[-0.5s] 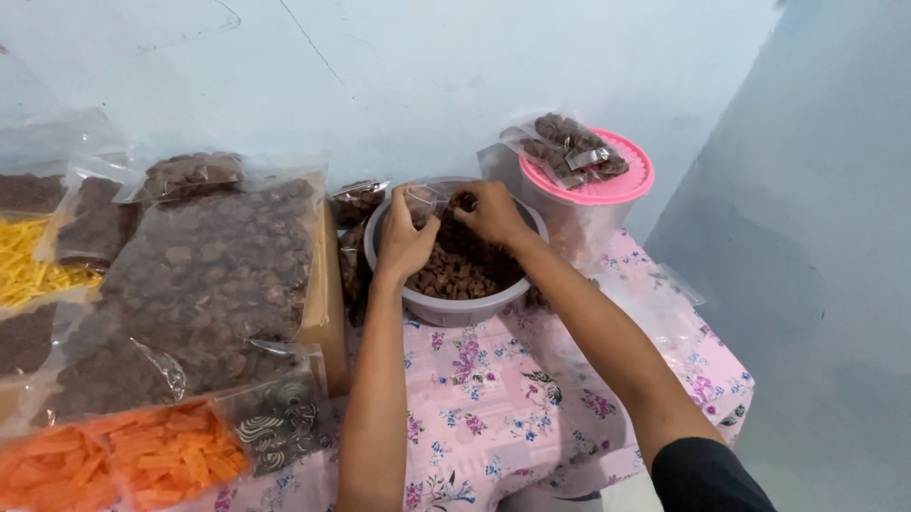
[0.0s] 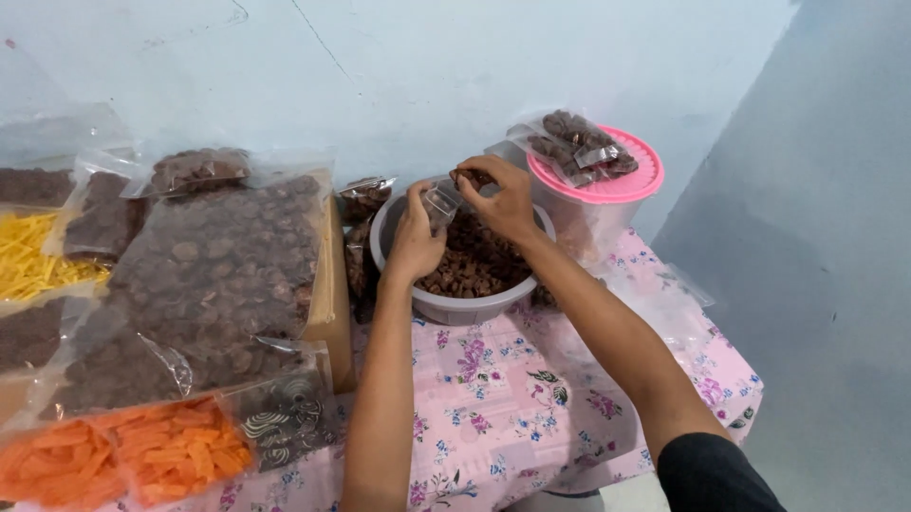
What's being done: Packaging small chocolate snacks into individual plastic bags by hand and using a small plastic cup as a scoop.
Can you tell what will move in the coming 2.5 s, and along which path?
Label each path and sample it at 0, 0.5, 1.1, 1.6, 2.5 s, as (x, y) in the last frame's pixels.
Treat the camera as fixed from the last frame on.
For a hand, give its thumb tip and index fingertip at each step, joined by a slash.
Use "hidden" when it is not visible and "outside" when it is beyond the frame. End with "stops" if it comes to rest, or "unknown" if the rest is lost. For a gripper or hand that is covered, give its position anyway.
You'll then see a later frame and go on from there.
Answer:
left hand: (441, 229)/(430, 187) (458, 228)/(430, 184) stops

